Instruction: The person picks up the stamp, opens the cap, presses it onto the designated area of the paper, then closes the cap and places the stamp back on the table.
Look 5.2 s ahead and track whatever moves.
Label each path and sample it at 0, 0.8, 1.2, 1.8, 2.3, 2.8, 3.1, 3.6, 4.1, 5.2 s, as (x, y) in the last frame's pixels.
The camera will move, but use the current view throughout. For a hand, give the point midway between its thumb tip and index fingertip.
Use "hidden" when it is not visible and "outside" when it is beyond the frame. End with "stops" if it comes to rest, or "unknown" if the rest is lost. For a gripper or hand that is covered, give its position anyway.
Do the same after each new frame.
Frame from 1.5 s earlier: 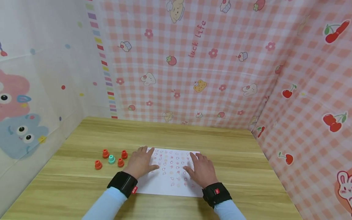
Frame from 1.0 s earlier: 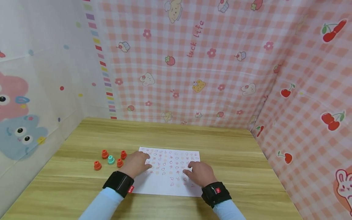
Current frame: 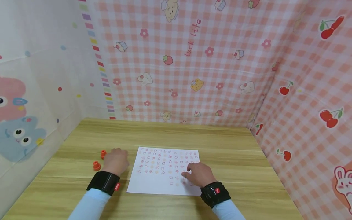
small orange-red stamp: hidden hidden hidden hidden (141, 160) (149, 162) (154, 162) (160, 163) (168, 164) (173, 165)
orange-red stamp cap: hidden hidden hidden hidden (142, 161) (151, 163) (155, 163) (163, 163) (172, 164) (177, 165)
left hand: (127, 159) (122, 158) (122, 159) (131, 159) (142, 158) (151, 161) (155, 161) (162, 163) (170, 163) (176, 164)
right hand: (184, 170) (183, 171) (183, 172) (182, 172) (182, 172) (181, 172) (179, 170) (177, 167) (175, 162) (176, 161)

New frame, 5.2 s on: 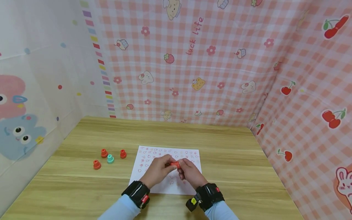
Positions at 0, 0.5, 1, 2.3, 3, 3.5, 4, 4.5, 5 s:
small orange-red stamp: (174, 164) (172, 160) (152, 149) (141, 153) hidden hidden hidden hidden (153, 141)
orange-red stamp cap: (178, 165) (180, 163) (181, 162) stops
left hand: (176, 163) (173, 158) (155, 148) (142, 152) (142, 151) (143, 150) (143, 151) (142, 149) (157, 141)

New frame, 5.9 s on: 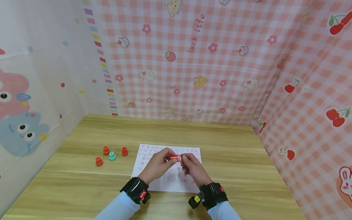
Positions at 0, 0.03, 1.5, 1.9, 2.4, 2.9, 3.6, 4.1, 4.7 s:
small orange-red stamp: (175, 158) (175, 158) (178, 154) (179, 152) (175, 144) (165, 142) (157, 138) stops
orange-red stamp cap: (181, 159) (181, 159) (182, 154) (183, 154) (177, 146) (167, 144) (159, 140) (157, 140) (156, 142)
left hand: (176, 157) (176, 157) (180, 153) (182, 151) (177, 142) (167, 141) (160, 136) (158, 136) (157, 137)

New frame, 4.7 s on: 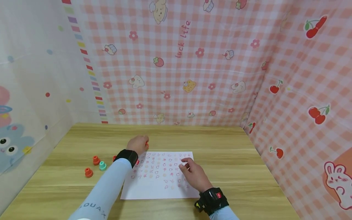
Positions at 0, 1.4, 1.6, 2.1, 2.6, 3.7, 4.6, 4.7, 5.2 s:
small red stamp: (114, 158) (114, 158) (114, 158) (114, 158) (114, 158) (119, 159) (126, 158) (128, 159) (140, 160)
red stamp cap: (116, 163) (116, 163) (116, 163) (116, 163) (116, 163) (119, 161) (128, 160) (130, 160) (143, 161)
left hand: (149, 143) (140, 141) (136, 142) (125, 149) (120, 154) (120, 157) (129, 157) (131, 158) (143, 159)
right hand: (179, 161) (180, 170) (180, 171) (180, 172) (179, 173) (179, 173) stops

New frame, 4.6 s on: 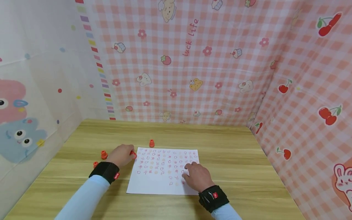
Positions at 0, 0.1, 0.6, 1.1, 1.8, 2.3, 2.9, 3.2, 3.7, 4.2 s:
small red stamp: (133, 154) (135, 155) (147, 156) (156, 158) (164, 160) (169, 161) (172, 163) (173, 163) (173, 163) (170, 160)
red stamp cap: (135, 156) (137, 156) (149, 157) (159, 159) (168, 162) (173, 162) (176, 164) (177, 164) (177, 164) (179, 163)
left hand: (136, 154) (138, 154) (149, 155) (158, 158) (166, 160) (171, 160) (174, 162) (175, 162) (176, 161) (172, 158)
right hand: (183, 169) (183, 170) (182, 168) (181, 167) (178, 162) (177, 159) (174, 160) (175, 159) stops

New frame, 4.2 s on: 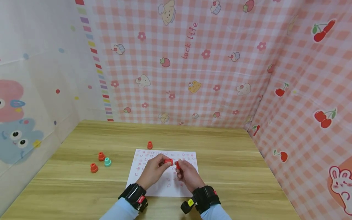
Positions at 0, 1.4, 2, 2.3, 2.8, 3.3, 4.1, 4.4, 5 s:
small red stamp: (169, 161) (141, 152) (135, 156) (135, 158) (136, 159) stops
left hand: (171, 160) (144, 151) (139, 156) (138, 158) stops

